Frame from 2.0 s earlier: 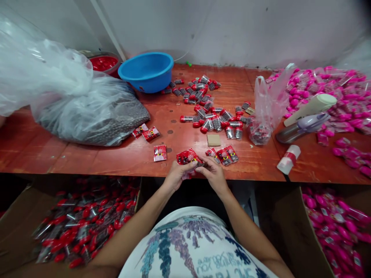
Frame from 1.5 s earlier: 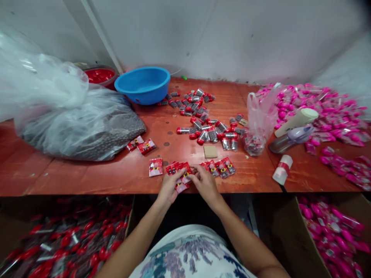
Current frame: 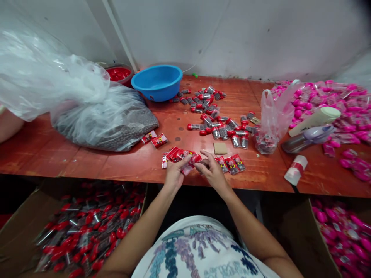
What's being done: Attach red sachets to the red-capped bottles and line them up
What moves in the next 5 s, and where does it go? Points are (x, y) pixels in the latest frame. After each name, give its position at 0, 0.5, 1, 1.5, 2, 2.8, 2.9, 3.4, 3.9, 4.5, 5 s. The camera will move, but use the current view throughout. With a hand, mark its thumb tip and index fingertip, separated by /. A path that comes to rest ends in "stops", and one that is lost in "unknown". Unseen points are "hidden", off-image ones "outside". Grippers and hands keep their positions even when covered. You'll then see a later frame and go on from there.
stack of red sachets: (179, 158) (182, 157) (185, 157) (188, 157) (187, 158) (192, 161) (193, 159) (183, 154) (180, 157) (184, 157) (181, 152)
red-capped bottle: (198, 160) (201, 161) (202, 163) (204, 165) (203, 165) (213, 165) (207, 161) (212, 166) stops
red-capped bottle: (216, 133) (216, 133) (216, 133) (216, 133) (216, 133) (216, 133) (216, 133) (216, 133) (210, 140) (202, 152) (201, 156)
left hand: (192, 156)/(186, 154) (197, 160)/(192, 156) (199, 163)/(189, 150) (202, 163)/(196, 158) (201, 162)/(195, 156) (199, 161)/(199, 156) (200, 159)/(198, 156) (189, 150)/(187, 149) (182, 148)/(180, 149) (188, 149)/(185, 149) (191, 150)/(186, 149)
right hand: (197, 165)/(198, 153) (200, 165)/(200, 159) (201, 167)/(200, 159) (203, 169)/(202, 158) (202, 171)/(201, 160) (214, 162)/(214, 157) (204, 161)/(203, 156) (204, 137)/(201, 136) (210, 144)/(208, 139) (202, 157)/(202, 148) (200, 161)/(198, 153)

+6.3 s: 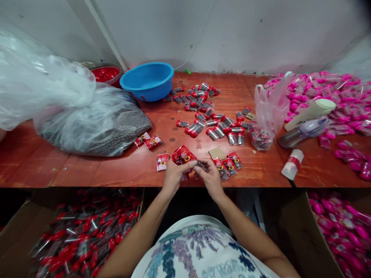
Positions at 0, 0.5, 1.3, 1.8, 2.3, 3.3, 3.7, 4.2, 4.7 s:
red-capped bottle: (198, 163) (198, 162) (198, 164) (193, 159) (199, 170) stops
red-capped bottle: (212, 134) (212, 134) (212, 134) (212, 134) (209, 131) (196, 157) (198, 160) (200, 162) (201, 162)
left hand: (196, 162)/(190, 161) (191, 160)/(187, 157) (198, 168)/(194, 163) (187, 158)/(185, 156) (186, 151)/(182, 150) (185, 150)/(181, 150) (191, 156)/(186, 157) (195, 160)/(188, 156) (198, 162)/(192, 155)
right hand: (195, 168)/(198, 163) (199, 170)/(198, 155) (200, 170)/(200, 162) (191, 163)/(190, 153) (209, 135)/(209, 131) (196, 161)/(195, 151) (198, 164)/(194, 152) (198, 167)/(196, 157) (200, 167)/(198, 158)

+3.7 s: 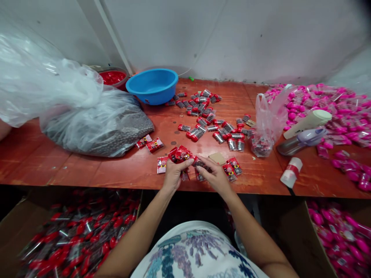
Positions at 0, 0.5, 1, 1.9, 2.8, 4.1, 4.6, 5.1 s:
stack of red sachets: (179, 156) (181, 156) (184, 157) (183, 158) (185, 168) (184, 160) stops
red-capped bottle: (199, 163) (201, 165) (202, 166) (201, 165) (214, 162) (216, 159) stops
red-capped bottle: (219, 137) (219, 137) (219, 137) (219, 137) (219, 137) (214, 141) (206, 166) (202, 166)
left hand: (193, 160)/(187, 160) (196, 163)/(190, 160) (199, 165)/(193, 159) (196, 163)/(191, 160) (193, 160)/(191, 158) (192, 155)/(185, 153) stops
right hand: (199, 168)/(196, 156) (199, 170)/(197, 160) (201, 171)/(199, 161) (199, 169)/(200, 161) (216, 168)/(217, 161) (214, 144)/(212, 142) (207, 171)/(206, 161) (202, 171)/(202, 160)

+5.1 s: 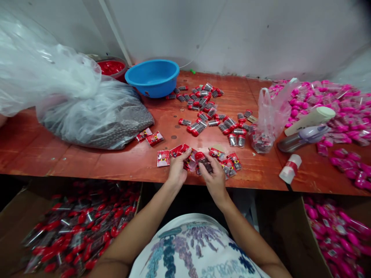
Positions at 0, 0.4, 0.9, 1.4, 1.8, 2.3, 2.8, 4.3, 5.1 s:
stack of red sachets: (182, 154) (186, 151) (187, 153) (190, 154) (190, 153) (190, 155) (187, 157) (192, 149) (185, 153)
red-capped bottle: (203, 160) (204, 158) (205, 163) (208, 162) (206, 160) (206, 157) (219, 155) stops
red-capped bottle: (232, 140) (232, 140) (232, 140) (232, 140) (232, 140) (232, 140) (232, 140) (234, 137) (208, 155)
left hand: (193, 149)/(188, 150) (198, 154)/(194, 152) (200, 159)/(196, 157) (203, 161)/(199, 158) (204, 162)/(199, 152) (203, 160)/(198, 155) (197, 157)/(192, 149) (200, 150)/(196, 147) (192, 148)/(190, 147)
right hand: (202, 165)/(203, 154) (202, 164)/(203, 155) (202, 167)/(204, 161) (204, 166)/(205, 160) (206, 166)/(205, 153) (207, 165)/(206, 155) (216, 160)/(219, 152) (222, 140)/(222, 138) (209, 160)/(207, 153)

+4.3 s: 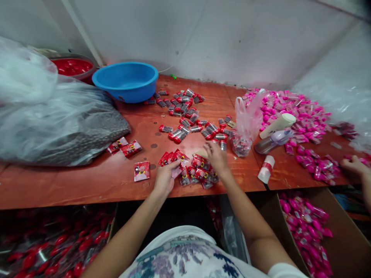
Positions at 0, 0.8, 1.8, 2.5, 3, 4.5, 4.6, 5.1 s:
stack of red sachets: (173, 161) (166, 166) (163, 167) (160, 162) (164, 163) (164, 165) stops
red-capped bottle: (215, 144) (189, 167) (185, 167) (178, 170) (182, 173) (185, 174) stops
left hand: (181, 161)/(177, 158) (173, 159)/(170, 159) (172, 159)/(169, 160) (174, 161)/(169, 159) (179, 168)/(173, 160) stops
right hand: (204, 149)/(204, 145) (191, 172)/(189, 164) (188, 171)/(187, 161) (185, 176)/(184, 165) (184, 179)/(183, 168) (187, 181)/(184, 171) stops

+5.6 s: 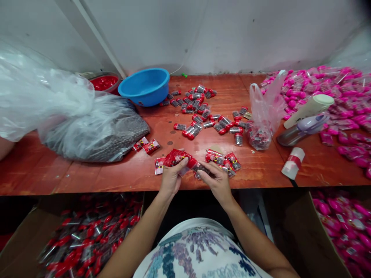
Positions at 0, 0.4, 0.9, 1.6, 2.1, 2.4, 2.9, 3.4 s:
stack of red sachets: (176, 159) (176, 159) (177, 158) (179, 160) (180, 161) (182, 162) (182, 164) (189, 172)
red-capped bottle: (197, 165) (197, 167) (197, 167) (199, 167) (198, 168) (200, 167) (197, 164) (203, 171)
left hand: (188, 159)/(183, 151) (188, 159)/(182, 152) (190, 161)/(185, 158) (192, 167)/(188, 161) (193, 170)/(188, 159) (197, 169)/(192, 163) (196, 167)/(192, 161) (200, 176)/(197, 167)
right hand: (200, 172)/(198, 162) (200, 174)/(197, 163) (200, 172)/(196, 164) (200, 171)/(198, 163) (199, 173)/(196, 165) (198, 173)/(199, 164) (199, 173)/(197, 158) (207, 179)/(207, 166)

